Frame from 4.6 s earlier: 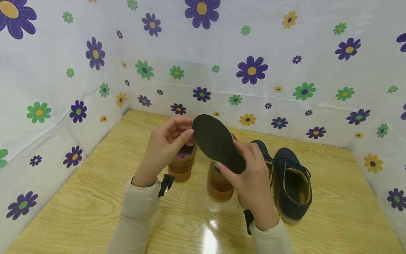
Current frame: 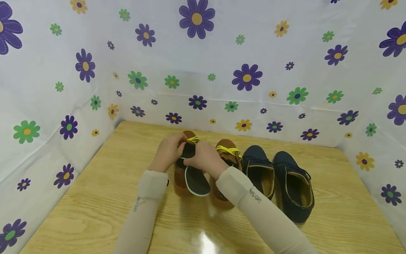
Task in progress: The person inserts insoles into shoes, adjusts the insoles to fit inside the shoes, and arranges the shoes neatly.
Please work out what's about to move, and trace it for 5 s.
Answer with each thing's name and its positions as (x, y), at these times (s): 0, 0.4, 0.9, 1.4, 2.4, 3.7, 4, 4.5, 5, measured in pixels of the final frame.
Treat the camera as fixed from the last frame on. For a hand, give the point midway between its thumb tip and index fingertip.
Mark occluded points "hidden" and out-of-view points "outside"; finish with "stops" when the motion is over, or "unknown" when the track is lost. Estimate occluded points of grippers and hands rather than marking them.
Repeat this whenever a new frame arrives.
black insole: (193, 171) (191, 169) (191, 173) (190, 169) (187, 161) (187, 158) (188, 159) (188, 156) (188, 152)
right hand: (184, 158) (183, 158) (180, 161) (183, 180) (183, 165) (180, 172) (182, 175) (183, 164) (182, 158)

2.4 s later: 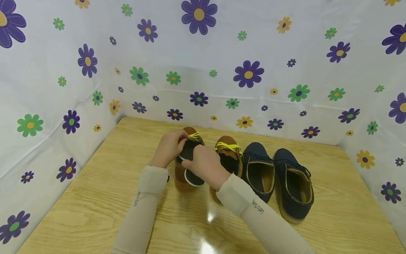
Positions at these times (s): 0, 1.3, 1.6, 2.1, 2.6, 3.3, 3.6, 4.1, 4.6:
right hand: (184, 161) (181, 168) (183, 171) (184, 160) (183, 154) (181, 160) (181, 157) (184, 155) (178, 161)

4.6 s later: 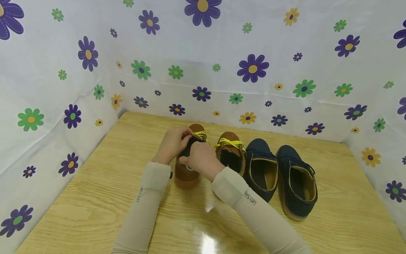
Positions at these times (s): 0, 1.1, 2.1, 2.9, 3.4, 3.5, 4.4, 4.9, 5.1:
black insole: (188, 150) (188, 150) (190, 149) (195, 149) (194, 150) (194, 150) (194, 156) stops
left hand: (186, 135) (189, 136) (189, 136) (189, 136) (183, 139) (182, 141) (178, 150) stops
right hand: (180, 157) (181, 156) (183, 153) (182, 161) (176, 165) (176, 167) (211, 152) (210, 158) (214, 157)

